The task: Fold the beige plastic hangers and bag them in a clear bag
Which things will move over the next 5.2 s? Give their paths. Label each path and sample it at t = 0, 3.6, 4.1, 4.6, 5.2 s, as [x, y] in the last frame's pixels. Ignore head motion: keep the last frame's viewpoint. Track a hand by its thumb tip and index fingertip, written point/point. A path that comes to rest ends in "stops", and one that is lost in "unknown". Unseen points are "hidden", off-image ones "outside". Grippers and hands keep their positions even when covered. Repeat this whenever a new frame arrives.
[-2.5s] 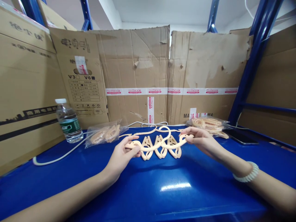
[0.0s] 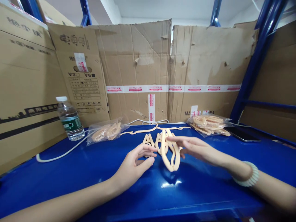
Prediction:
beige folding hanger: [170, 151] [189, 143] stops
beige folding hanger: [157, 128] [157, 128] [158, 123] [174, 107] [169, 116]
left hand: [155, 158]/[156, 153] [179, 206]/[186, 215] [160, 182]/[173, 188] [139, 136]/[140, 143] [131, 136]/[132, 136]
right hand: [182, 144]/[167, 139] [172, 125]/[169, 123] [178, 123]/[178, 123] [195, 125]/[199, 125] [191, 132]/[196, 132]

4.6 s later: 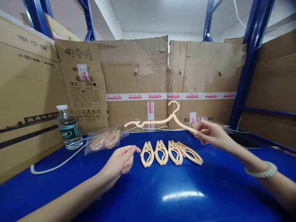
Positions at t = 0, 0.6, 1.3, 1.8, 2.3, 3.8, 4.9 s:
beige folding hanger: [173, 117] [168, 125] [157, 143] [159, 147] [157, 148] [158, 169] [166, 173]
left hand: [139, 145]/[140, 152] [131, 144]/[132, 145] [144, 158]/[144, 150] [140, 154]/[139, 148] [140, 153]/[138, 149] [152, 168]/[149, 163] [149, 175]/[159, 163]
right hand: [194, 133]/[199, 132] [191, 141]/[195, 140] [183, 154]/[183, 153] [191, 146]/[186, 147] [186, 151]/[177, 140] [173, 175]/[162, 165] [178, 184]/[162, 161]

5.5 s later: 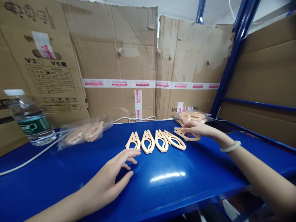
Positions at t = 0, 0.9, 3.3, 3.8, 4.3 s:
beige folding hanger: [133, 142] [132, 143] [121, 130] stops
beige folding hanger: [148, 142] [146, 142] [134, 129] stops
beige folding hanger: [161, 141] [161, 141] [145, 128] stops
beige folding hanger: [175, 140] [171, 138] [154, 127] stops
beige folding hanger: [187, 133] [184, 137] [164, 126] stops
left hand: [130, 170]/[142, 152] [161, 173]/[157, 150] [179, 163]/[178, 154] unknown
right hand: [180, 130]/[184, 133] [169, 161]/[160, 142] [129, 183]/[133, 192] unknown

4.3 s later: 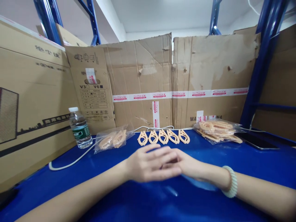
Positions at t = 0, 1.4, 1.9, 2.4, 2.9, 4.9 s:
beige folding hanger: [184, 137] [184, 137] [184, 137] hidden hidden [180, 183]
clear plastic bag: hidden [176, 166] [172, 174] [174, 180] [170, 163] [165, 174]
left hand: [164, 171]/[175, 170] [161, 165]/[166, 163] [159, 156]/[158, 146] [155, 145]/[154, 139] [148, 141]/[145, 133] [165, 205]/[172, 179]

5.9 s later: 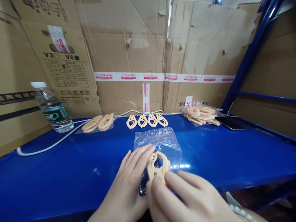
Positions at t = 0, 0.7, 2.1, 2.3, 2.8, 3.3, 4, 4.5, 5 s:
beige folding hanger: [162, 120] [162, 120] [178, 201] [155, 165] [148, 147] [145, 146] [142, 147] [139, 147] [139, 147]
beige folding hanger: [158, 170] [166, 147] stops
clear plastic bag: [157, 154] [161, 165] [162, 169] [159, 164] [159, 164] [158, 164] [158, 165] [161, 168] [160, 167]
left hand: [151, 179]/[157, 151] [148, 183]/[154, 163] [142, 183]/[152, 162] [141, 183]/[152, 163] [141, 184]/[153, 163] [141, 184]/[153, 164] [141, 185]/[154, 163] [140, 183]/[151, 161] [140, 183]/[151, 161]
right hand: [159, 192]/[155, 192] [164, 149]/[166, 148] [195, 218]/[186, 212] [159, 198]/[153, 184] [153, 188]/[147, 174] [152, 187]/[144, 171] [148, 185]/[142, 170] [158, 129]/[152, 129] [162, 122]/[155, 119]

